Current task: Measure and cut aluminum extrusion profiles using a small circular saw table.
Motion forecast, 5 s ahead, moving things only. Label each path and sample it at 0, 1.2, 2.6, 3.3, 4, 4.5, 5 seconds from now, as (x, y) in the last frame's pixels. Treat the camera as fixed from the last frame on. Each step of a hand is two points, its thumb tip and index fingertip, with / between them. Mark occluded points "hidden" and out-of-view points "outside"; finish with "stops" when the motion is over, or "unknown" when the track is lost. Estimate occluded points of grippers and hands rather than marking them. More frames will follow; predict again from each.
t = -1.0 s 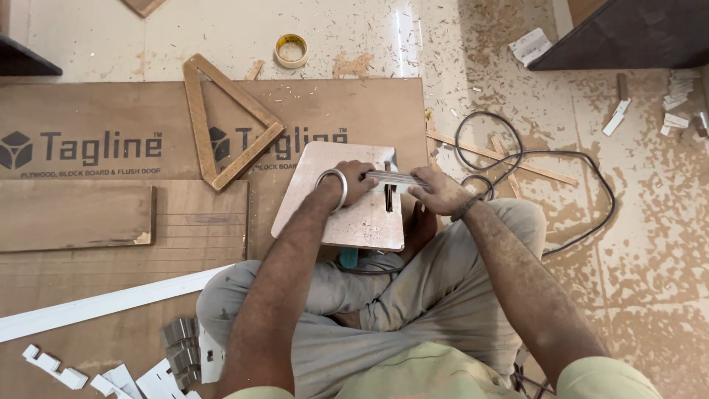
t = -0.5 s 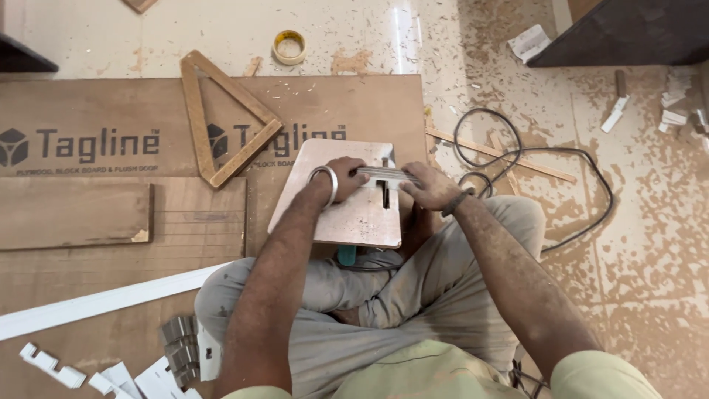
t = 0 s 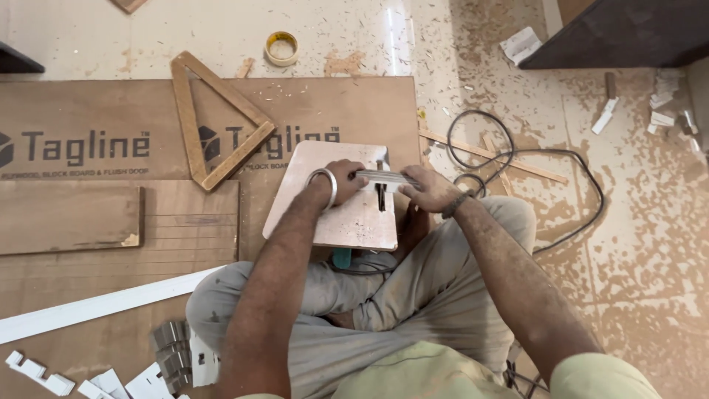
bundle of notched white profile strips: (384, 177) (393, 175) (456, 196) (400, 191) stops
left hand: (365, 180)/(362, 171) (373, 178)/(370, 169) (441, 176)/(416, 194) (382, 184)/(374, 187) (384, 192)/(375, 196) stops
right hand: (402, 189)/(403, 175) (409, 186)/(409, 171) (482, 186)/(476, 204) (420, 189)/(419, 194) (416, 199)/(416, 202) (414, 198)/(412, 199) (414, 199)/(412, 194)

